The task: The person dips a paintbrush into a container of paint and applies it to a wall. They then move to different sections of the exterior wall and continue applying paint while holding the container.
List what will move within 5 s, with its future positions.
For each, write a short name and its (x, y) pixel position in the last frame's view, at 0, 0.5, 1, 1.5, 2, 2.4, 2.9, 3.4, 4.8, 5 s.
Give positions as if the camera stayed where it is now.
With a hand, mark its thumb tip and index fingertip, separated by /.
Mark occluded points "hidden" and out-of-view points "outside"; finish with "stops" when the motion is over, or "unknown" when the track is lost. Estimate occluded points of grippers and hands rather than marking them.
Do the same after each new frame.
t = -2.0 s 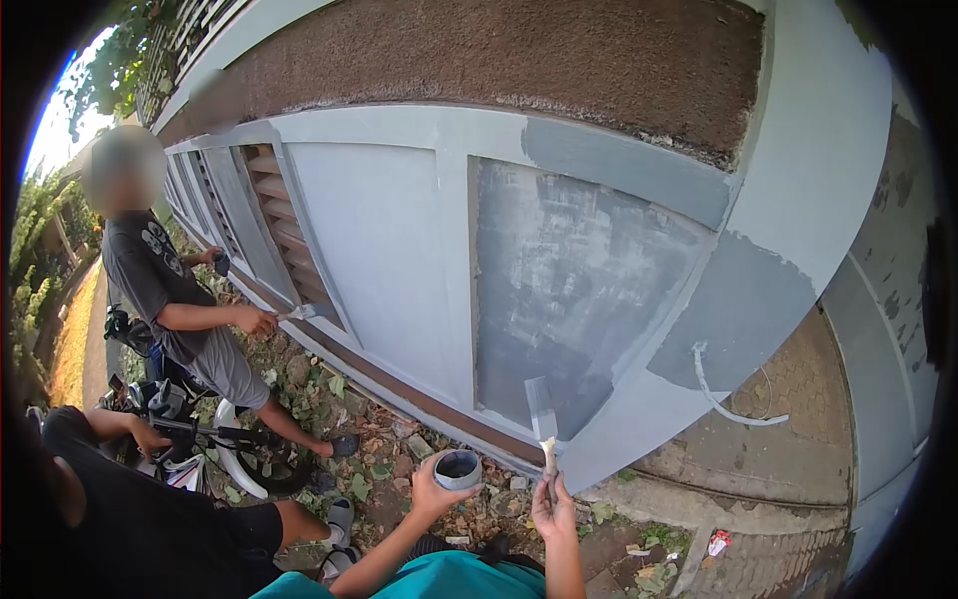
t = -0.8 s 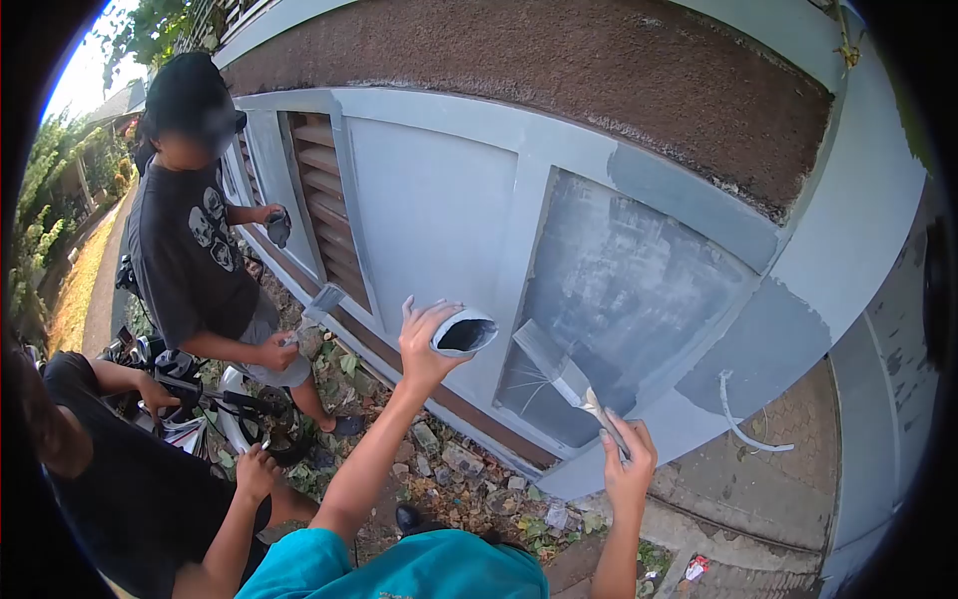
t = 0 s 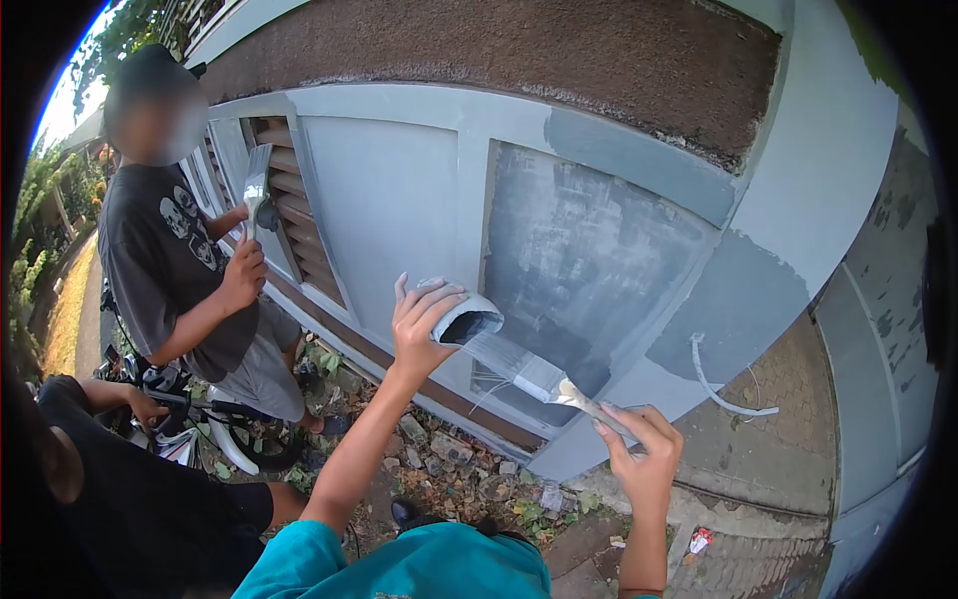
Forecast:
wide paintbrush: (548, 385) (523, 353) (499, 330) (515, 327) (519, 314) (535, 272) (520, 173) (579, 142) (583, 179) (570, 214)
small gray paint cup: (465, 319) (482, 332) (460, 318) (452, 317) (464, 300) (471, 268) (436, 238) (411, 295) (411, 363) (423, 364)
left hand: (471, 328)/(461, 297) (491, 339)/(482, 308) (468, 328)/(457, 296) (460, 344)/(461, 295) (472, 323)/(468, 276) (486, 292)/(468, 245) (457, 258)/(434, 222) (431, 310)/(414, 284) (431, 376)/(411, 352) (440, 379)/(420, 354)
right hand: (602, 427)/(611, 405) (565, 386)/(570, 368) (545, 354)/(548, 341) (568, 331)/(565, 346) (553, 345)/(567, 327) (573, 304)/(580, 293) (555, 207)/(562, 208) (618, 173)/(633, 175) (610, 228)/(616, 221) (582, 259)/(588, 254)

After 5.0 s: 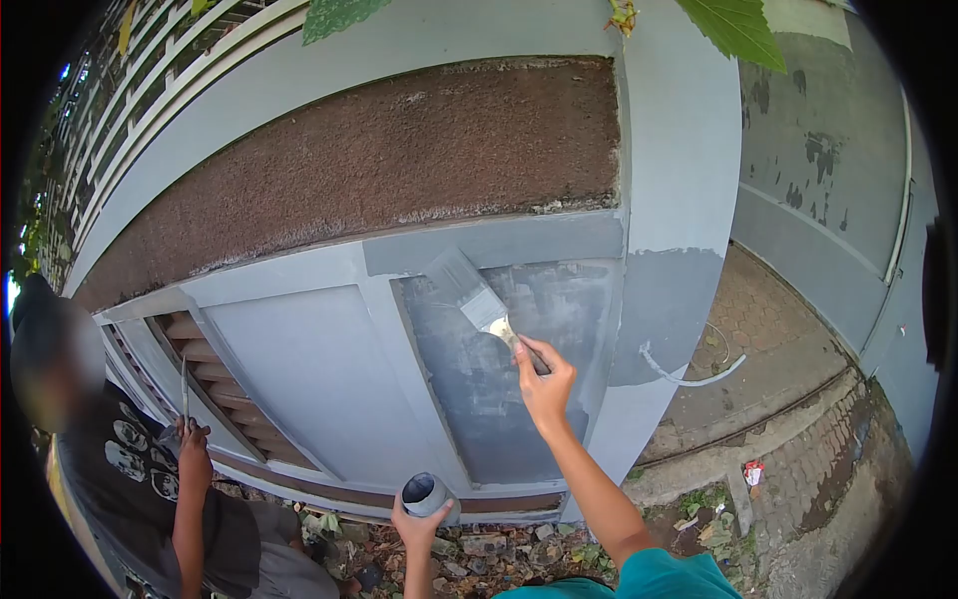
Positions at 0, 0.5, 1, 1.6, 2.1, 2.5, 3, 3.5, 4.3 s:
wide paintbrush: (488, 314) (491, 324) (483, 313) (408, 349) (401, 368) (408, 370) (419, 391) (412, 379) (427, 427)
small gray paint cup: (427, 496) (424, 506) (436, 521) (414, 536) (387, 520) (379, 513) (376, 518) (383, 527) (432, 589)
left hand: (449, 501)/(419, 488) (447, 511)/(417, 495) (459, 524)/(427, 510) (438, 537)/(403, 526) (409, 525)/(381, 510) (398, 518)/(373, 503) (391, 527)/(371, 509) (401, 534)/(378, 519) (455, 585)/(421, 580)
right hand: (516, 348)/(519, 340) (503, 356)/(505, 349) (494, 346)/(498, 340) (427, 379)/(428, 373) (410, 402)/(406, 406) (411, 402)/(409, 414) (420, 421)/(417, 434) (417, 412)/(415, 425) (441, 452)/(440, 459)

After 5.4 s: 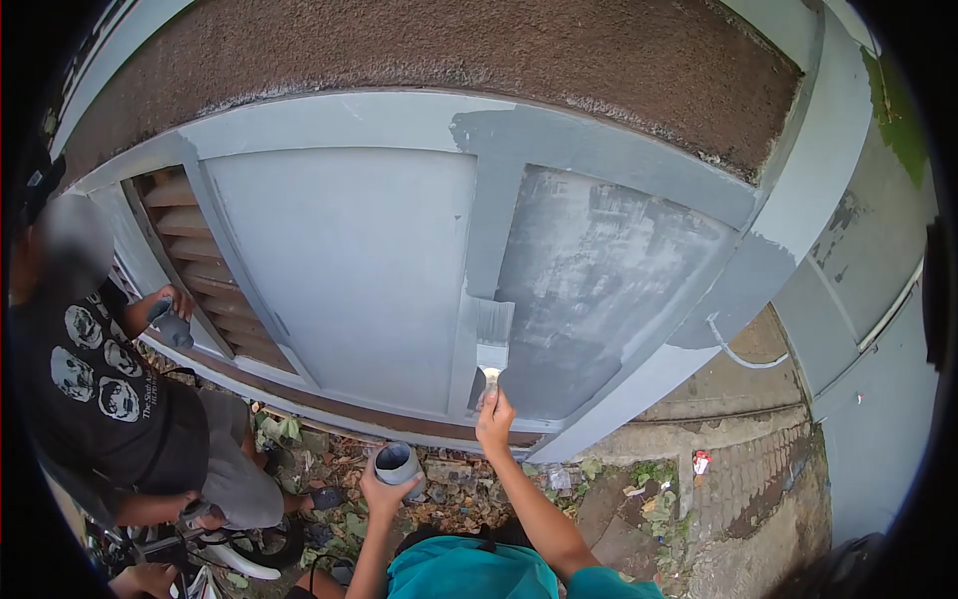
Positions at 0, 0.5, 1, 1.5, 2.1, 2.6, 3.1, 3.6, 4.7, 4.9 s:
wide paintbrush: (493, 358) (489, 364) (475, 359) (480, 372) (476, 415) (487, 396) (468, 380) (472, 351) (477, 374) (470, 356)
small gray paint cup: (397, 466) (388, 465) (392, 482) (393, 490) (401, 495) (416, 484) (405, 487) (394, 489) (420, 507) (446, 517)
left hand: (419, 475)/(389, 452) (410, 478)/(385, 453) (410, 493)/(385, 468) (414, 502)/(389, 477) (419, 506)/(395, 483) (437, 496)/(411, 474) unknown
right hand: (494, 388)/(483, 397) (490, 395)/(481, 406) (479, 390)/(470, 405) (484, 400)/(473, 414) (481, 446)/(471, 459) (499, 429)/(497, 422) (470, 408)/(470, 402) (473, 379)/(472, 379) (483, 401)/(474, 403) (479, 389)/(478, 383)

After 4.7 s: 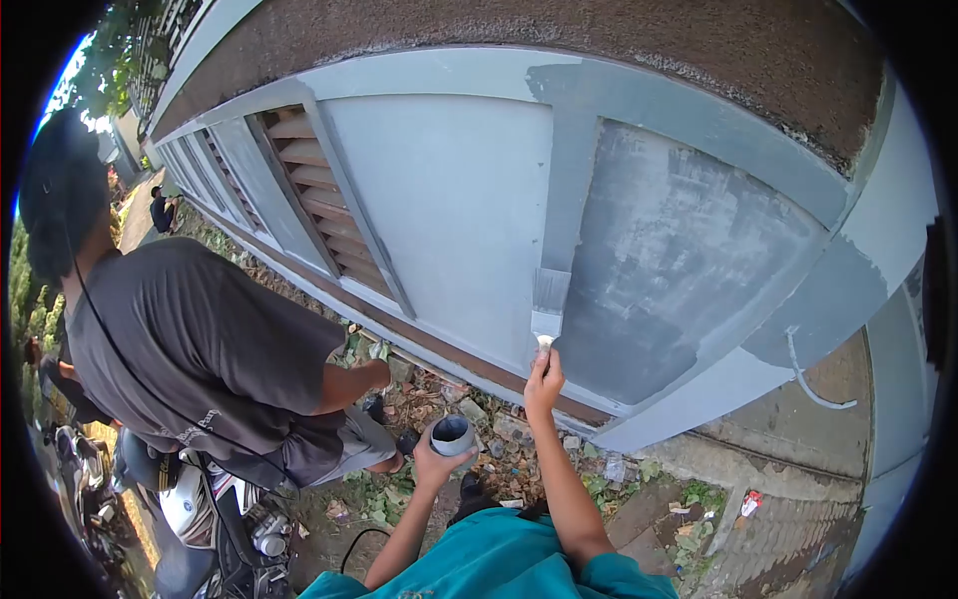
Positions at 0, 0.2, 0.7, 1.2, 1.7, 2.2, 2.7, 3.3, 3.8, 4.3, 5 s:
wide paintbrush: (546, 325) (545, 306) (576, 358) (571, 344) (547, 324) (601, 355) (710, 538) outside outside (627, 394) (549, 353)
small gray paint cup: (454, 437) (471, 453) (507, 463) (517, 415) (495, 382) (544, 410) (640, 503) outside (682, 572) (533, 381) (460, 410)
left hand: (473, 450)/(447, 423) (493, 462)/(459, 436) (531, 475)/(495, 450) (536, 434)/(506, 396) (518, 405)/(482, 359) (553, 424)/(541, 383) (634, 519)/(658, 491) outside outside/(704, 566) (554, 409)/(538, 359) (481, 427)/(458, 392)
right hand: (544, 352)/(536, 353) (545, 340)/(547, 335) (574, 387)/(573, 382) (577, 372)/(570, 369) (556, 354)/(546, 358) (601, 391)/(604, 385) (683, 564)/(690, 559) outside outside (628, 426)/(622, 422) (548, 375)/(551, 373)

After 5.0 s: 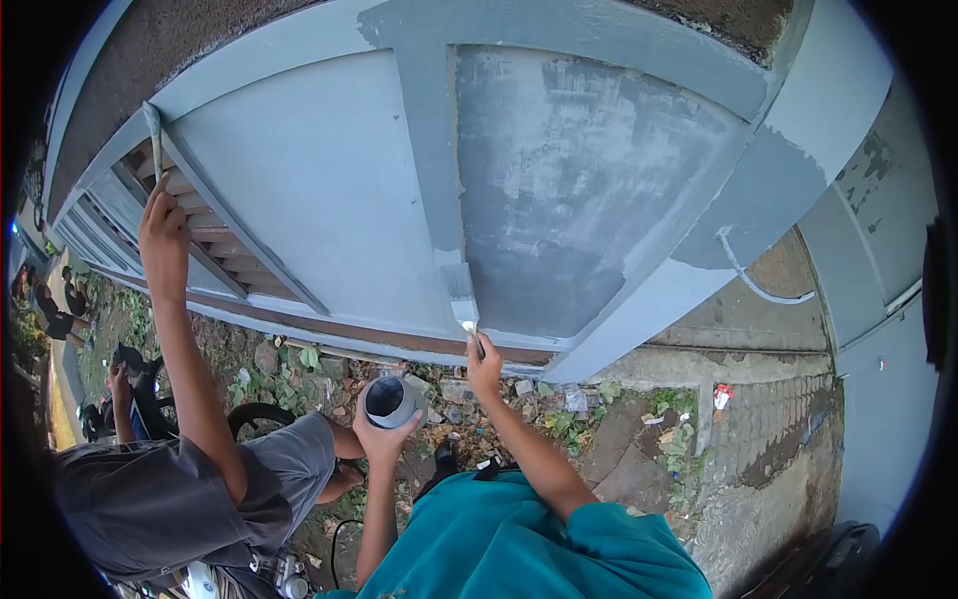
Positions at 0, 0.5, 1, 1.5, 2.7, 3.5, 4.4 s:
wide paintbrush: (465, 313) (476, 292) (491, 296) (478, 293) (502, 314) (474, 322) (468, 283)
small gray paint cup: (391, 403) (406, 397) (419, 397) (413, 396) (410, 388) (430, 385) (462, 392)
left hand: (418, 413)/(382, 385) (429, 410)/(399, 382) (441, 413)/(414, 381) (437, 409)/(407, 380) (433, 402)/(404, 372) (455, 401)/(427, 366) (487, 407)/(460, 376)
right hand: (471, 337)/(474, 333) (492, 314)/(497, 310) (513, 313)/(521, 311) (497, 308)/(505, 304) (519, 336)/(525, 332) (496, 336)/(506, 332) (485, 312)/(489, 316)

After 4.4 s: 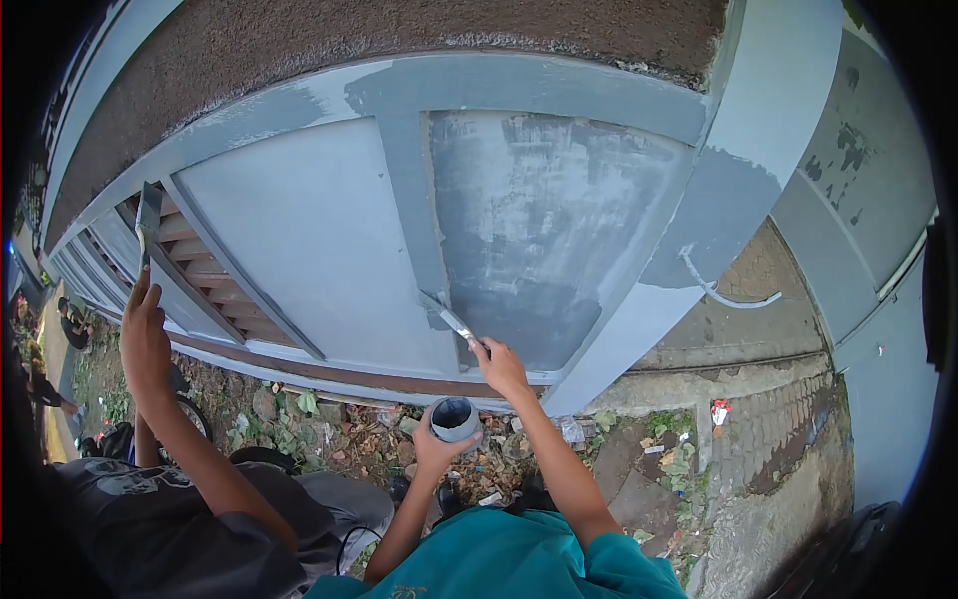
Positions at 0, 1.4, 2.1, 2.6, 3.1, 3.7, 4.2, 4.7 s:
wide paintbrush: (454, 322) (485, 334) (648, 357) (671, 419) (657, 429) (531, 541) (453, 580) outside
small gray paint cup: (454, 421) (508, 440) (550, 422) (547, 426) (589, 460) (528, 598) outside outside
left hand: (477, 434)/(451, 407) (533, 447)/(499, 429) (571, 434)/(543, 407) (565, 440)/(543, 411) (603, 476)/(589, 446) outside/(525, 583) outside outside
right hand: (470, 347)/(475, 351) (502, 342)/(503, 362) (665, 380)/(644, 394) (677, 441)/(656, 453) (654, 452)/(639, 460) (534, 564)/(522, 563) outside outside

